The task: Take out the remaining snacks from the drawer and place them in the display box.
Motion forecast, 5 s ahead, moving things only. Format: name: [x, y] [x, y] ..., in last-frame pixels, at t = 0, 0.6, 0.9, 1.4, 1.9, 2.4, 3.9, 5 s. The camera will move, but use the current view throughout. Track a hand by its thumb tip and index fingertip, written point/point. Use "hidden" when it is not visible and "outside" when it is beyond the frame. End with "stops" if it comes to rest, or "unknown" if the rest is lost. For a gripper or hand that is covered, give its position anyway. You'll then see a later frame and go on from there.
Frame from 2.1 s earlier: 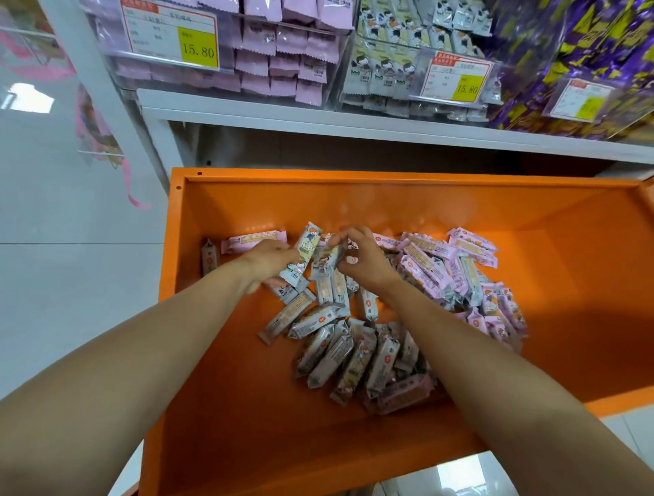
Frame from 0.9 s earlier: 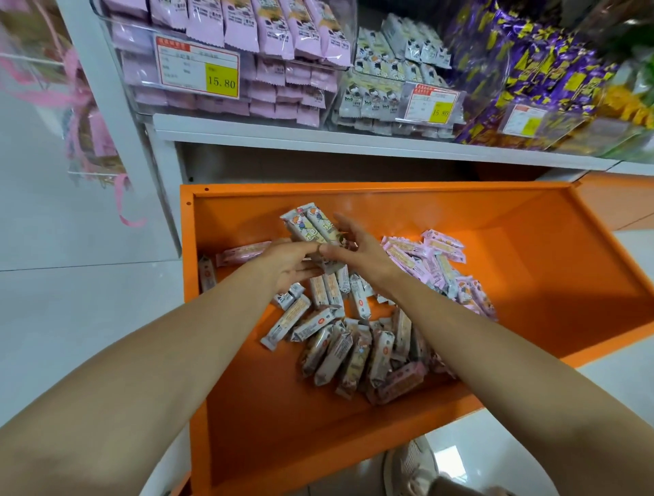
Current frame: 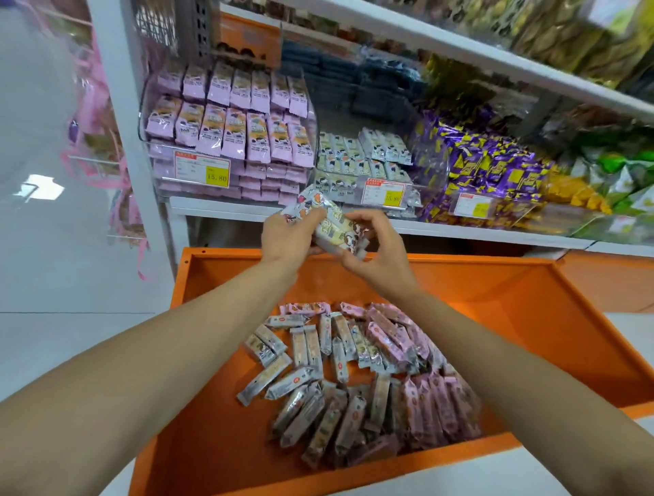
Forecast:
pair of pale green snack packets: [327, 220] [364, 137] [353, 139] [347, 138] [352, 140] stops
pair of pale green snack packets: [307, 350] [307, 350] [307, 350] [307, 350] [307, 350] [307, 350] [286, 333] [287, 297]
left hand: [323, 210]/[306, 220] [330, 159]/[323, 122] [323, 165]/[316, 130] [323, 167]/[317, 131] [316, 197]/[320, 175] [281, 336]/[289, 323] [284, 327]/[270, 320] [297, 298]/[286, 295]
right hand: [338, 249]/[347, 218] [367, 142]/[380, 135] [350, 137]/[365, 127] [338, 140]/[355, 130] [351, 121]/[345, 126] [308, 299]/[304, 296] [289, 354]/[297, 334] [299, 313]/[299, 284]

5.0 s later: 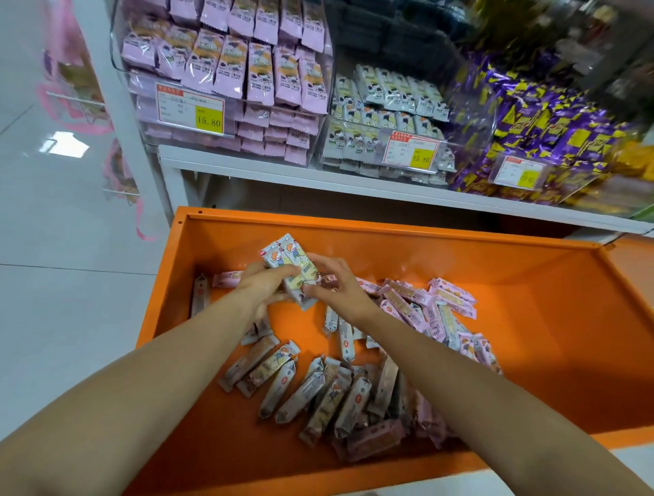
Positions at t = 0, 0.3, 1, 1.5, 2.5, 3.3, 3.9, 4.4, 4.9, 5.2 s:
pair of pale green snack packets: [291, 268] [315, 234] [390, 68] [356, 77] [353, 83] [348, 83] stops
pair of pale green snack packets: [259, 366] [259, 366] [259, 366] [259, 366] [259, 366] [259, 366] [268, 363] [282, 335] [279, 325] [275, 331]
left hand: [302, 270]/[290, 265] [325, 237]/[315, 237] [335, 115]/[338, 73] [320, 117]/[329, 72] [319, 121]/[328, 77] [256, 334]/[250, 327] [255, 348]/[250, 338] [266, 334]/[257, 332] [282, 331]/[274, 319] [269, 321]/[266, 316]
right hand: [304, 287]/[306, 255] [314, 269]/[329, 217] [391, 79]/[418, 59] [339, 80]/[364, 67] [341, 82]/[346, 66] [289, 299]/[288, 301] [290, 364]/[288, 349] [304, 320]/[302, 321] [287, 301]/[288, 308] [304, 336]/[290, 317]

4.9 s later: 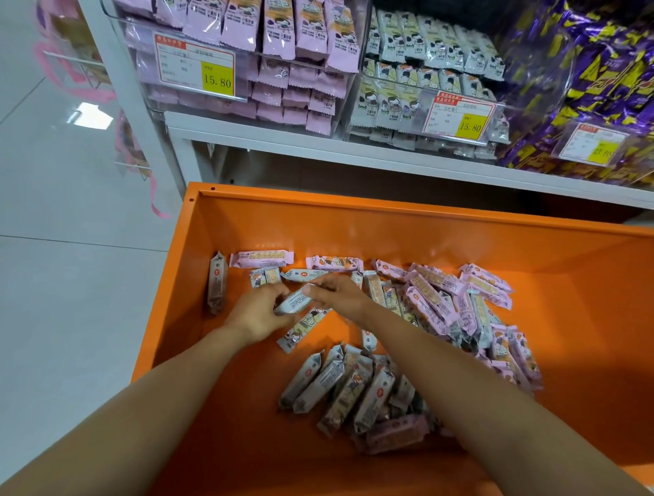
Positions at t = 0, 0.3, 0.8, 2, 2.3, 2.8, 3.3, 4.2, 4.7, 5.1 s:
pair of pale green snack packets: [297, 312] [293, 317] [296, 302] [308, 279] [313, 266] [355, 189] [453, 49] [382, 69] [384, 60] [384, 60]
pair of pale green snack packets: [266, 278] [266, 278] [266, 278] [266, 278] [266, 278] [266, 278] [266, 278] [266, 278] [266, 278] [275, 294]
left hand: [300, 318]/[292, 305] [287, 307]/[284, 301] [287, 303]/[285, 297] [307, 280]/[305, 285] [316, 271]/[310, 273] [367, 195]/[347, 194] [367, 97]/[367, 46] [345, 108]/[357, 24] [334, 161]/[341, 141] [278, 294]/[279, 269]
right hand: [306, 287]/[307, 294] [323, 322]/[308, 302] [314, 297]/[318, 301] [315, 286]/[323, 265] [318, 274]/[318, 255] [356, 228]/[377, 178] [446, 72]/[476, 41] [379, 60]/[388, 54] [391, 79]/[375, 81] [308, 281]/[298, 270]

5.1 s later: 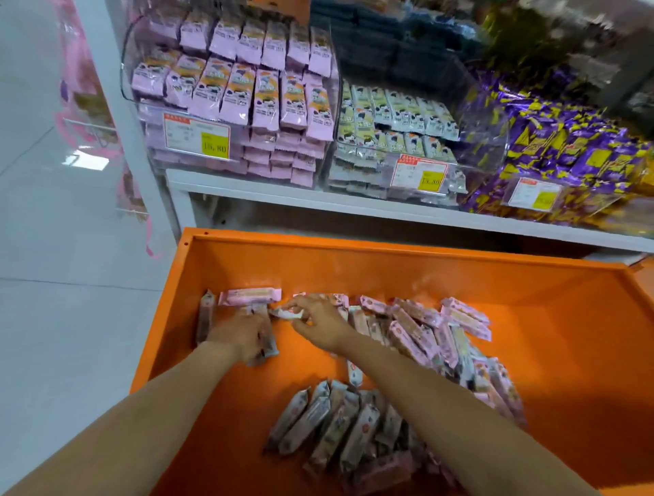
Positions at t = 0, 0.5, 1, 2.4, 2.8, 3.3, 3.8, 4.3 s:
pair of pale green snack packets: [262, 331] [261, 332] [271, 336] [280, 335] [285, 316] [317, 286] [398, 137] [416, 112]
left hand: [265, 332]/[266, 307] [262, 355]/[254, 327] [263, 353]/[264, 320] [278, 347]/[268, 339] [293, 332]/[289, 317] [315, 313]/[315, 290] [366, 150]/[355, 113] [340, 162]/[343, 97]
right hand: [294, 318]/[284, 308] [278, 352]/[280, 333] [292, 347]/[294, 338] [295, 348]/[298, 338] [298, 338]/[301, 322] [327, 258]/[331, 266] [417, 98]/[412, 107] [432, 71]/[432, 79]

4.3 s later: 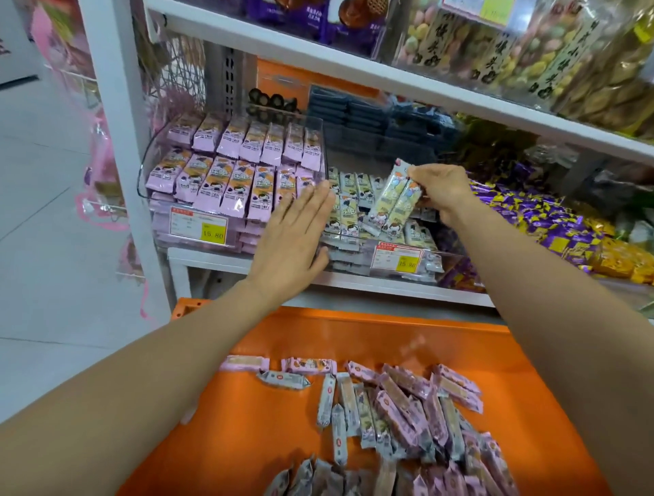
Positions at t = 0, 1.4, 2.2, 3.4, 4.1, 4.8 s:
pair of pale green snack packets: [393, 201] [375, 220] stops
pair of pale green snack packets: [289, 482] [289, 482] [279, 492] [279, 442] [277, 439] [303, 394]
left hand: [325, 246]/[328, 193] [279, 446]/[283, 437] [279, 479]/[269, 467] [280, 419]/[283, 412] [286, 448]/[279, 427] [322, 404]/[312, 380]
right hand: [407, 169]/[406, 176] [294, 408]/[292, 411] [310, 454]/[313, 457] [302, 410]/[303, 413] [299, 403]/[298, 403] [320, 356]/[317, 359]

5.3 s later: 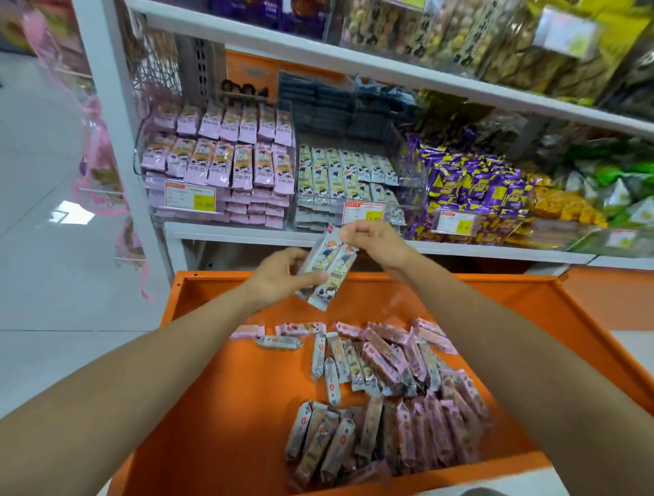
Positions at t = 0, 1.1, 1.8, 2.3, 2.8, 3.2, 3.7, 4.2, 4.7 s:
pair of pale green snack packets: [328, 267] [377, 185] stops
pale green snack packet: [298, 430] [298, 430] [298, 430] [298, 430] [298, 430] [285, 417] [289, 408] [280, 384] [277, 377]
pale green snack packet: [315, 425] [315, 425] [315, 425] [315, 425] [315, 427] [310, 414] [311, 401] [307, 394] [295, 390]
left hand: [327, 277]/[317, 266] [313, 203]/[309, 168] [314, 211]/[316, 179] [297, 338]/[300, 329] [297, 414]/[312, 396] [285, 408]/[294, 387] [287, 408]/[278, 395] [293, 378]/[284, 374] [285, 378]/[283, 372]
right hand: [340, 235]/[338, 241] [370, 161]/[370, 165] [369, 160]/[366, 163] [308, 299]/[305, 304] [323, 402]/[330, 404] [317, 382]/[324, 389] [312, 379]/[313, 377] [305, 361]/[303, 368] [295, 369]/[299, 371]

